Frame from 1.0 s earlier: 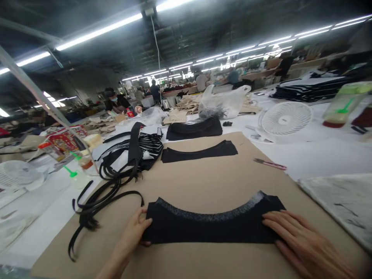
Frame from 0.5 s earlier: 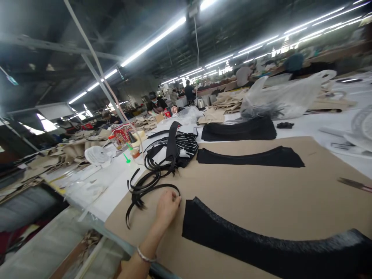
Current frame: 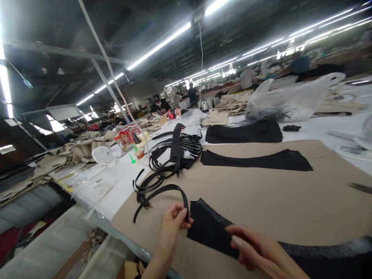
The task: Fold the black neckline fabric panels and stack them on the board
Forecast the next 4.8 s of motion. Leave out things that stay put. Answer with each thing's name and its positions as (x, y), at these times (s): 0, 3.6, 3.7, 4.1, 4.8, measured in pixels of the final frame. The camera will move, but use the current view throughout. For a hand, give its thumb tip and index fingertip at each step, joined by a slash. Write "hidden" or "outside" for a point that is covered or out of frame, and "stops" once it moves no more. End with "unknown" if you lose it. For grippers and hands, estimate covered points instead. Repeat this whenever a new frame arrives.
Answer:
single narrow black strip: hidden (258, 258) (254, 245) (243, 233) (264, 243)
left hand: (188, 207)/(186, 212) (219, 227)/(214, 231) (212, 216)/(206, 218) (200, 204)/(201, 207) (203, 206)/(199, 211)

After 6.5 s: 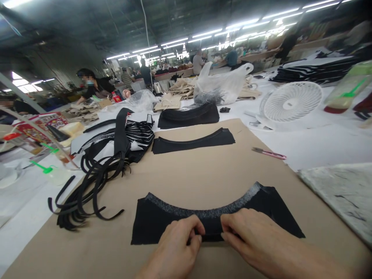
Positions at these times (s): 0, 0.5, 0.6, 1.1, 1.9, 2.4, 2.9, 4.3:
single narrow black strip: (212, 237) (207, 218) stops
left hand: (197, 237)/(203, 242) (197, 215)/(196, 222) (196, 215)/(195, 221) (193, 213)/(195, 221) (198, 215)/(196, 221) (197, 215)/(197, 221) (195, 216)/(196, 221) (200, 236)/(209, 219)
right hand: (229, 229)/(231, 243) (218, 211)/(220, 221) (218, 211)/(220, 221) (216, 211)/(219, 221) (218, 211)/(220, 221) (219, 211)/(220, 220) (218, 212)/(219, 219) (218, 211)/(221, 214)

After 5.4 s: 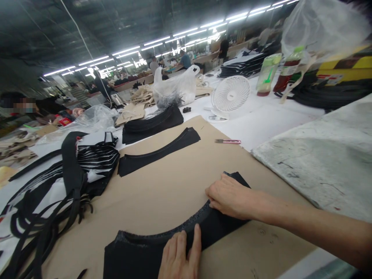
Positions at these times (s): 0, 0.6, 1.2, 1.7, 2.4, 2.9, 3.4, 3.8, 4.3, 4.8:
black curved neckline fabric panel: (189, 236) (189, 236) (189, 236) (189, 236) (189, 236) (189, 236) (189, 236) (189, 236) (199, 234) (194, 235)
single narrow black strip: (187, 231) (191, 226) (192, 224) (192, 223) (185, 230) (187, 228) (182, 232) (179, 234) (184, 232) (185, 230)
left hand: (186, 246)/(196, 227) (196, 233)/(205, 217) unknown
right hand: (213, 202)/(218, 203) (221, 192)/(222, 188) (228, 183)/(228, 184) (225, 182)/(228, 180) (206, 227)/(187, 231) (206, 232)/(184, 236) (205, 231)/(180, 236) (204, 230)/(181, 237) (202, 234)/(182, 240) (201, 235)/(183, 237)

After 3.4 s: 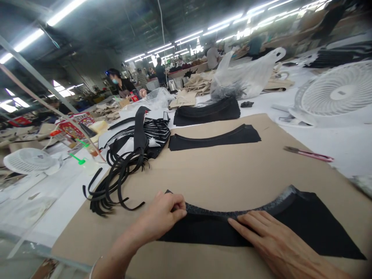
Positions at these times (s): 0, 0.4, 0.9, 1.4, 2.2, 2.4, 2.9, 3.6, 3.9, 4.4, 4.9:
black curved neckline fabric panel: (238, 231) (238, 231) (246, 230) (242, 229) (242, 232) (241, 233) (238, 228) (230, 232) (230, 230) (231, 227) (231, 227)
left hand: (186, 212)/(182, 219) (213, 212)/(207, 216) (197, 213)/(194, 219) (213, 223)/(210, 221) (206, 229)/(202, 204) (198, 228)/(201, 222) (213, 238)/(216, 224) (191, 233)/(198, 223) (185, 226)/(191, 219) (198, 215)/(195, 207) (190, 207)/(185, 212)
right hand: (259, 232)/(228, 221) (255, 230)/(227, 223) (251, 232)/(228, 226) (250, 233)/(230, 224) (249, 237)/(229, 227) (242, 236)/(231, 229) (234, 225)/(232, 232) (240, 215)/(244, 231) (234, 229)/(228, 223) (241, 226)/(226, 225) (251, 226)/(230, 220)

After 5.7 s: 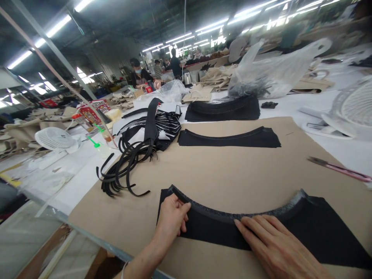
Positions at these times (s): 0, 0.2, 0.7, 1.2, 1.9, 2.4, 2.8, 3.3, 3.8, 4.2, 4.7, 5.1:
black curved neckline fabric panel: (244, 233) (244, 233) (244, 233) (244, 233) (244, 233) (244, 233) (244, 233) (244, 233) (244, 233) (244, 233) (213, 227) (211, 225)
single narrow black strip: (238, 221) (238, 220) (236, 220) (237, 219) (231, 220) (231, 220) (231, 220) (231, 220) (231, 220) (230, 217) (222, 212) (222, 212)
left hand: (192, 202)/(188, 205) (191, 202)/(186, 206) (191, 203)/(185, 199) (179, 193)/(174, 199) (173, 194)/(172, 194) (172, 192)/(171, 193) (170, 193)/(170, 196) (170, 194)/(171, 197) (169, 194)/(170, 195) (169, 198)/(179, 196) (167, 191)/(172, 188) (168, 195)/(177, 185)
right hand: (261, 240)/(236, 226) (261, 238)/(236, 225) (212, 224)/(194, 212) (213, 223)/(195, 212) (214, 223)/(196, 211) (221, 222)/(198, 212) (220, 220)/(198, 212) (217, 221)/(197, 211) (219, 220)/(196, 210) (223, 225)/(198, 214) (182, 200)/(179, 195) (179, 197)/(177, 192)

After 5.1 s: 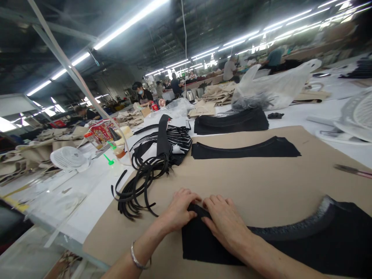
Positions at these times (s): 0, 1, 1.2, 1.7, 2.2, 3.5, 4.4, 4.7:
black curved neckline fabric panel: (259, 250) (253, 242) (252, 242) (252, 238) (251, 238) (249, 236) (251, 242) (255, 244)
left hand: (195, 214)/(202, 202) (188, 206)/(196, 204) (192, 204)/(199, 201) (192, 201)/(197, 206) (191, 201)/(194, 207) (180, 209)/(192, 211) (181, 211)/(190, 214) (198, 220)/(205, 210)
right hand: (207, 216)/(204, 210) (204, 212)/(199, 210) (202, 210)/(198, 209) (203, 210)/(199, 211) (202, 210)/(198, 209) (203, 213)/(194, 211) (208, 218)/(201, 205) (210, 220)/(206, 214)

